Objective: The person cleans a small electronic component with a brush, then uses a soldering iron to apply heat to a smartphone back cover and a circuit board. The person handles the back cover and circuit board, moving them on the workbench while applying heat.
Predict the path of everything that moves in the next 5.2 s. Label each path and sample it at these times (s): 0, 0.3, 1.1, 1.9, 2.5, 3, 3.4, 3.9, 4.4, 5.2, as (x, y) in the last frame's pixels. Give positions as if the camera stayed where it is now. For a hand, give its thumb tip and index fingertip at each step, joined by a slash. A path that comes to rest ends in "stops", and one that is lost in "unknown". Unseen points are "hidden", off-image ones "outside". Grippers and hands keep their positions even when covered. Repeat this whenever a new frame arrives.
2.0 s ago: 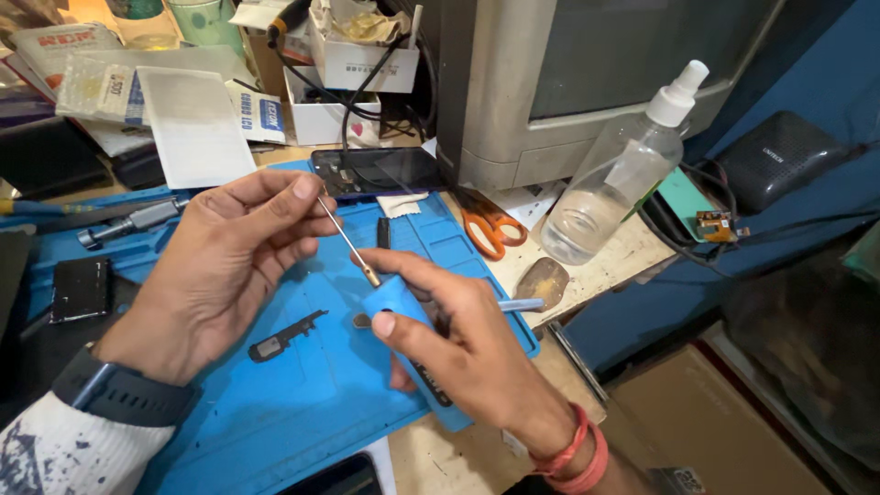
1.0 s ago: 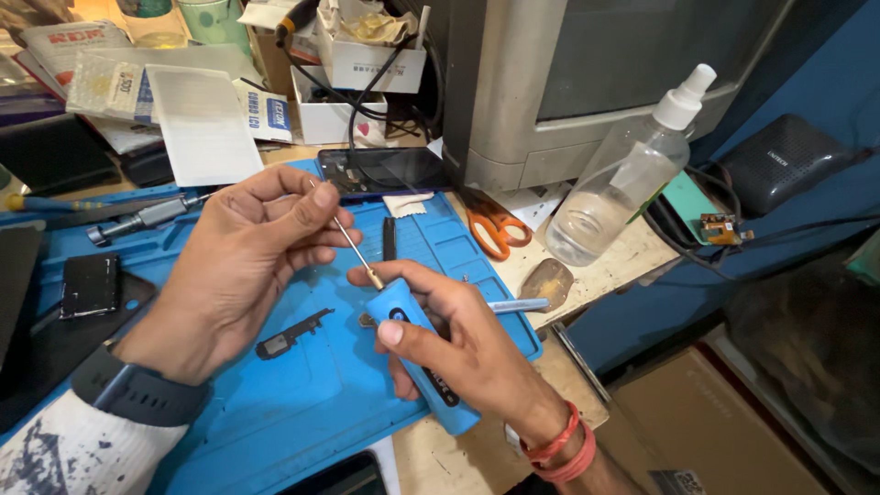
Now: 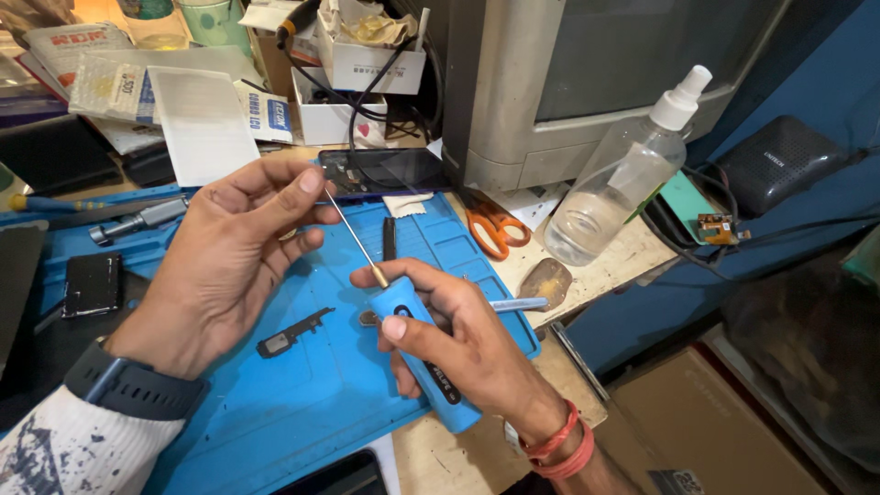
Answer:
blue handheld electric tool with metal rod: (418, 345) (423, 344) (422, 334) (425, 331) (428, 333) (428, 331) (429, 332) (446, 323) (293, 354) (332, 322)
small black speaker module: (293, 334) (293, 334) (291, 335) (320, 276) stops
dark phone back cover with white sticker: (14, 282) (14, 282) (14, 282) (14, 282) outside outside outside outside outside (187, 300)
left hand: (305, 181)/(317, 174) (275, 139)/(306, 200) (263, 362)/(266, 335) (304, 280)/(301, 263) (21, 363)/outside (49, 357)/outside (45, 325)/outside (46, 322)/outside (26, 393)/outside outside
right hand: (383, 322)/(357, 286) (390, 314)/(361, 278) (392, 300)/(362, 274) (396, 292)/(363, 268) (402, 296)/(367, 269) (400, 294)/(368, 267) (398, 298)/(368, 271) (418, 293)/(385, 257) (209, 312)/(211, 310) (259, 308)/(275, 262)

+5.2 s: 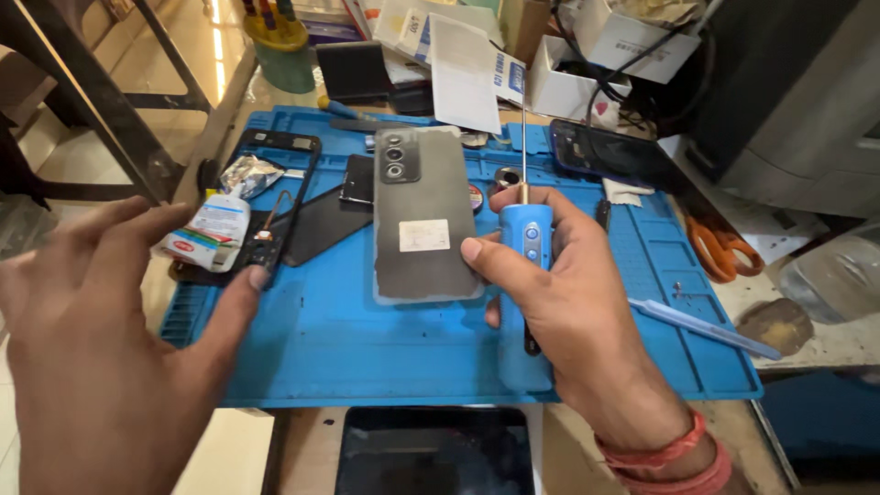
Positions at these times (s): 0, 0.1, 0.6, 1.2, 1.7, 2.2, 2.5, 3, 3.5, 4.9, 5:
blue handheld electric tool with metal rod: (525, 282) (525, 289) (528, 291) (523, 291) (512, 290) (427, 261) (413, 264) (396, 240) (319, 236) (406, 241) (429, 245)
dark phone back cover with white sticker: (424, 214) (422, 223) (421, 234) (417, 236) (407, 235) (340, 226) (331, 229) (328, 227) (319, 220) stops
black phone midframe: (257, 206) (257, 206) (257, 206) (269, 193) (274, 196) (274, 183) (274, 183) (275, 184) (269, 179) (325, 197) (341, 197)
white glue tube: (209, 231) (209, 231) (199, 216) (213, 217) (214, 213) (212, 205) (212, 205) (212, 205) (212, 205) (200, 213) (204, 212)
left hand: (244, 283)/(174, 221) (254, 281)/(196, 221) (226, 250)/(183, 201) (278, 292)/(260, 252) (258, 281)/(239, 228) (256, 250)/(239, 243) (254, 259)/(237, 257) (270, 260)/(246, 257) (267, 263)/(249, 247) (222, 248)/(198, 212) (228, 249)/(206, 217)
right hand: (470, 244)/(488, 209) (470, 249)/(487, 217) (474, 249)/(488, 217) (469, 251)/(485, 217) (459, 252)/(472, 216) (379, 242)/(395, 207) (367, 250)/(381, 212) (338, 234)/(383, 173) (243, 216)/(279, 187) (354, 218)/(377, 177) (381, 219)/(399, 181)

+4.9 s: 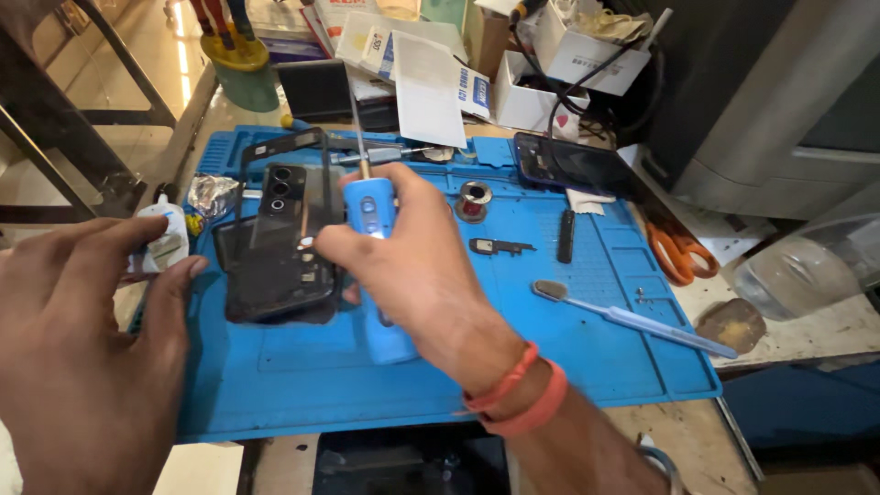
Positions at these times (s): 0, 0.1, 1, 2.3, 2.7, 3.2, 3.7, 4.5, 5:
blue handheld electric tool with metal rod: (377, 258) (399, 262) (598, 344) (662, 361) (657, 359) (606, 348) (597, 312) (565, 344) (628, 357)
dark phone back cover with white sticker: (282, 241) (282, 241) (286, 209) (266, 214) stops
black phone midframe: (286, 223) (301, 222) (483, 293) (533, 304) (529, 303) (476, 375) (426, 342) (418, 340) (401, 335)
white glue tube: (159, 239) (164, 238) (167, 258) stops
yellow pry tool: (398, 222) (398, 222) (398, 222) (398, 222) (382, 207) stops
left hand: (185, 274)/(158, 238) (191, 274)/(166, 243) (310, 313)/(308, 260) (460, 406)/(452, 287) (435, 326)/(411, 233) (437, 392)/(467, 280) (369, 304)/(369, 281) (375, 384)/(336, 293) (382, 387)/(348, 294)
right hand: (322, 238)/(345, 195) (349, 239)/(367, 198) (543, 312)/(546, 273) (607, 327)/(610, 282) (600, 323)/(602, 277) (551, 366)/(535, 321) (539, 304)/(552, 272) (506, 383)/(521, 286) (580, 321)/(564, 289)

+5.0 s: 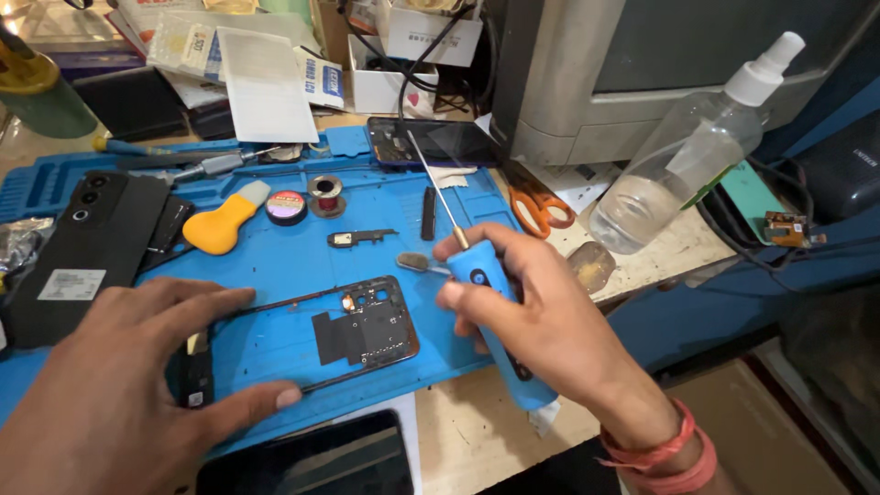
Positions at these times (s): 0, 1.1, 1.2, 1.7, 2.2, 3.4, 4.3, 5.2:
blue handheld electric tool with metal rod: (498, 313) (517, 337) (509, 329) (520, 347) (539, 374) (498, 327) (515, 320) (508, 325)
black phone midframe: (300, 342) (307, 341) (304, 341) (298, 339) (296, 336) (317, 326) (333, 324) (317, 320)
left hand: (283, 399)/(236, 313) (355, 392)/(372, 278) (354, 393)/(372, 276) (344, 384)/(355, 267) (345, 387)/(375, 278) (354, 358)/(370, 283) (360, 302)/(388, 280) (372, 380)/(404, 281)
right hand: (447, 291)/(436, 263) (490, 282)/(444, 274) (476, 281)/(431, 270) (470, 308)/(424, 314) (494, 343)/(455, 361) (466, 279)/(435, 283) (483, 270)/(456, 275) (472, 274)/(430, 239)

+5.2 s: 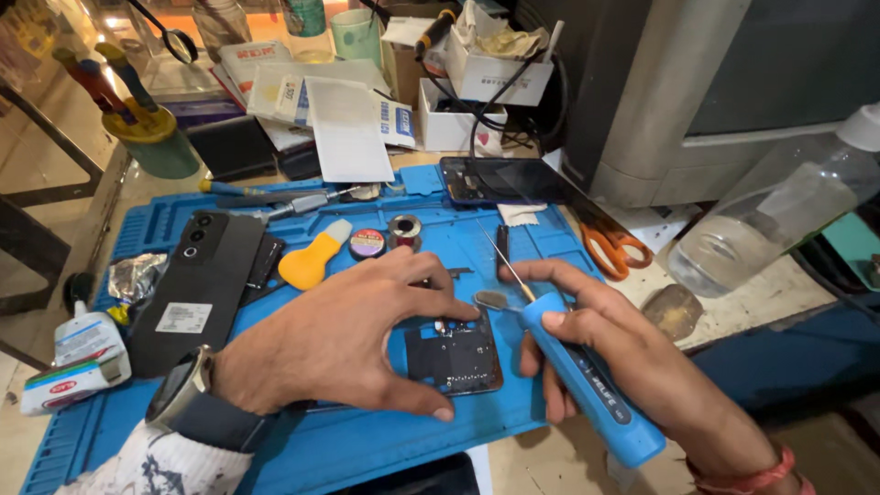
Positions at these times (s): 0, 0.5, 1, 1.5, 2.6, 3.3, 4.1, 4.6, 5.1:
blue handheld electric tool with metal rod: (586, 371) (592, 454) (552, 494) outside outside outside outside outside (550, 467)
black phone midframe: (392, 357) (390, 360) (377, 355) stops
light blue toothbrush: (506, 304) (506, 304) (506, 304) (506, 304) (506, 304) (506, 304) (506, 304) (506, 304) (567, 322)
left hand: (446, 423)/(476, 320) (431, 420)/(462, 318) (420, 423)/(443, 314) (411, 422)/(447, 321) (420, 419)/(449, 301) (418, 422)/(445, 307) (422, 420)/(465, 341) (420, 421)/(461, 348) (439, 386)/(446, 308)
right hand: (548, 317)/(500, 277) (557, 404)/(522, 329) (530, 466)/(501, 394) (535, 476)/(507, 404) (548, 481)/(503, 393) (552, 476)/(510, 392) outside/(523, 430) outside/(531, 424) (559, 410)/(509, 383)

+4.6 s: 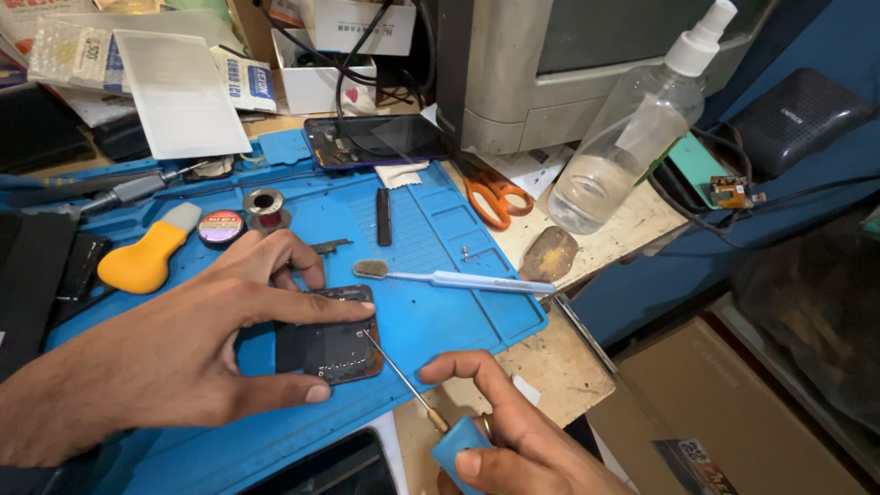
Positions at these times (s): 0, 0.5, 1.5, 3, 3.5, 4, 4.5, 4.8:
blue handheld electric tool with metal rod: (470, 467) (455, 421) (440, 382) (433, 385) (419, 384) (413, 396) (406, 385) (406, 380)
black phone midframe: (264, 352) (264, 353) (287, 308) (277, 301) (308, 326) (297, 330) (300, 335) (304, 332)
left hand: (324, 406)/(363, 322) (339, 366)/(343, 284) (328, 313)/(313, 186) (215, 177)/(236, 186) (277, 226)/(263, 204) (273, 239)/(267, 203) (332, 332)/(342, 288) (332, 434)/(371, 348)
right hand: (465, 456)/(443, 382) (456, 364)/(411, 348) (356, 381)/(405, 310) (364, 370)/(381, 308) (363, 382)/(385, 335) (339, 414)/(382, 351) (354, 393)/(387, 334) (350, 381)/(380, 329)

